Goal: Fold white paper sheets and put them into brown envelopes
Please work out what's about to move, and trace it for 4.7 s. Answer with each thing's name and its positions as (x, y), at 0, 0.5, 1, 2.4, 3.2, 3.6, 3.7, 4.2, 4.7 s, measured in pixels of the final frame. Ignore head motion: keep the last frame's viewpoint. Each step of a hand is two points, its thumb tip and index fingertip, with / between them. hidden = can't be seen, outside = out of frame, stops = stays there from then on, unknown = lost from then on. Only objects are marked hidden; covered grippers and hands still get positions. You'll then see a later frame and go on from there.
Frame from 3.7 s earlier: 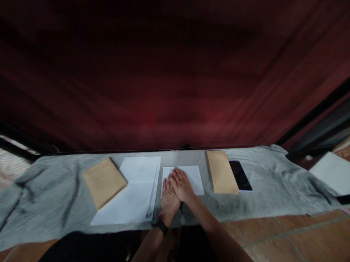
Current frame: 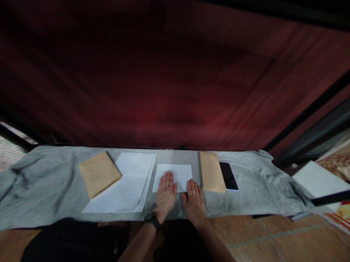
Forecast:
folded white paper sheet: (173, 178) (173, 178) (173, 178) (169, 185) (184, 180) (177, 183) stops
left hand: (174, 185)/(172, 173) (173, 175)/(169, 167) (166, 195)/(164, 185) (155, 179)/(155, 179) (168, 190)/(165, 181) (160, 188)/(160, 173) (159, 189)/(159, 174) (164, 192)/(162, 177) (179, 186)/(176, 175)
right hand: (184, 194)/(189, 182) (183, 194)/(189, 181) (184, 195)/(188, 181) (196, 186)/(193, 181) (195, 185)/(189, 179) (198, 197)/(192, 201) (199, 199)/(191, 203) (183, 203)/(182, 190) (183, 203)/(183, 191)

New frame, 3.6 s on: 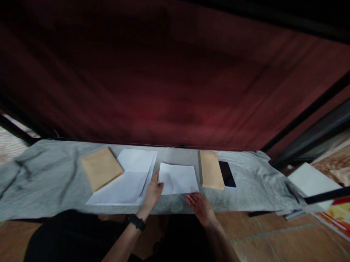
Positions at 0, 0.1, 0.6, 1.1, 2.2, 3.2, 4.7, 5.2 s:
left hand: (161, 184)/(161, 169) (160, 185)/(160, 171) (165, 187)/(163, 173) (179, 182)/(176, 172) (169, 183)/(164, 172) (181, 185)/(179, 174) (184, 183)/(179, 172) (172, 178)/(166, 169)
right hand: (198, 192)/(192, 196) (199, 194)/(191, 199) (183, 198)/(182, 186) (183, 199)/(183, 187) (181, 179)/(186, 170) (183, 195)/(184, 183) (187, 200)/(190, 187) (187, 200)/(190, 187)

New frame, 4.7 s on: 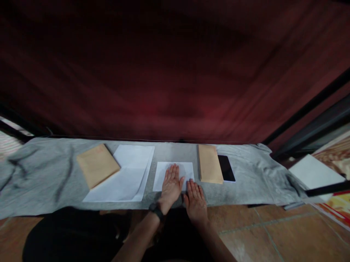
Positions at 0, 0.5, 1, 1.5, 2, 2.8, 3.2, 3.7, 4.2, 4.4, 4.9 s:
folded white paper sheet: (174, 176) (174, 176) (175, 176) (175, 176) (175, 177) (174, 176) (185, 162) (172, 178) (172, 184) stops
left hand: (182, 178)/(177, 167) (170, 174)/(164, 165) (166, 177)/(161, 167) (166, 177)/(160, 167) (166, 177)/(161, 167) (166, 177)/(161, 168) (158, 177)/(156, 167) (152, 175)/(156, 170) (181, 182)/(183, 175) (186, 181)/(188, 173) (164, 196)/(166, 184)
right hand: (185, 195)/(187, 183) (185, 195)/(188, 183) (173, 181)/(174, 171) (181, 174)/(187, 165) (187, 198)/(192, 184) (192, 184)/(193, 187) (199, 171)/(195, 170) (188, 199)/(179, 194) (188, 206)/(180, 195) stops

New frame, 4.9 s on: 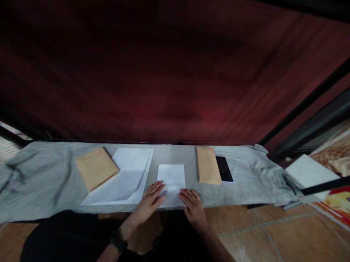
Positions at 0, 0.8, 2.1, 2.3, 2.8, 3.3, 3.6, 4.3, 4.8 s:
folded white paper sheet: (171, 184) (172, 181) (171, 177) stops
left hand: (163, 198)/(165, 185) (159, 196)/(161, 195) (159, 178)/(157, 180) (159, 177)/(157, 178) (159, 177)/(157, 177) (159, 177)/(156, 177) (160, 177)/(157, 176) (175, 182)/(174, 173) (170, 182)/(172, 172)
right hand: (186, 206)/(178, 195) (188, 194)/(185, 192) (184, 175)/(185, 175) (184, 174)/(185, 174) (176, 186)/(175, 176) (174, 188)/(175, 176) (174, 188)/(175, 176) (174, 188)/(176, 176) (173, 177)/(176, 168)

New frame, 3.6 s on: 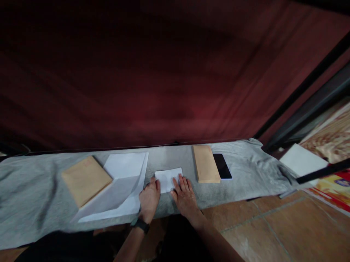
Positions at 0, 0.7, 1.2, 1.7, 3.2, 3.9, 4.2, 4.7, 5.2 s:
left hand: (157, 182)/(154, 182) (174, 186)/(172, 176) (169, 186)/(170, 175) (171, 186)/(169, 175) (166, 197)/(168, 186) (181, 184)/(180, 174) (169, 185)/(167, 174) (169, 186)/(166, 174) (171, 186)/(163, 174)
right hand: (173, 193)/(174, 180) (173, 192)/(174, 180) (171, 181)/(173, 171) (178, 186)/(179, 175) (178, 185)/(179, 174) (179, 200)/(178, 189) (180, 199)/(178, 187) (176, 182)/(175, 173) (178, 180)/(180, 170)

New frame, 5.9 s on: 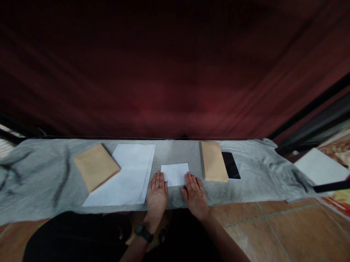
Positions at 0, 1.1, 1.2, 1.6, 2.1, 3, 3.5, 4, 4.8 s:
left hand: (166, 183)/(162, 173) (181, 191)/(179, 178) (179, 192)/(175, 178) (177, 192)/(173, 179) (176, 193)/(177, 179) (166, 187)/(172, 179) (168, 180)/(163, 166) (171, 183)/(168, 185) (182, 188)/(181, 176)
right hand: (183, 190)/(186, 176) (185, 190)/(186, 176) (185, 190)/(188, 177) (187, 191)/(190, 179) (183, 176)/(182, 166) (180, 188)/(180, 176) (185, 178)/(180, 173) (189, 181)/(186, 180) (190, 179)/(190, 182)

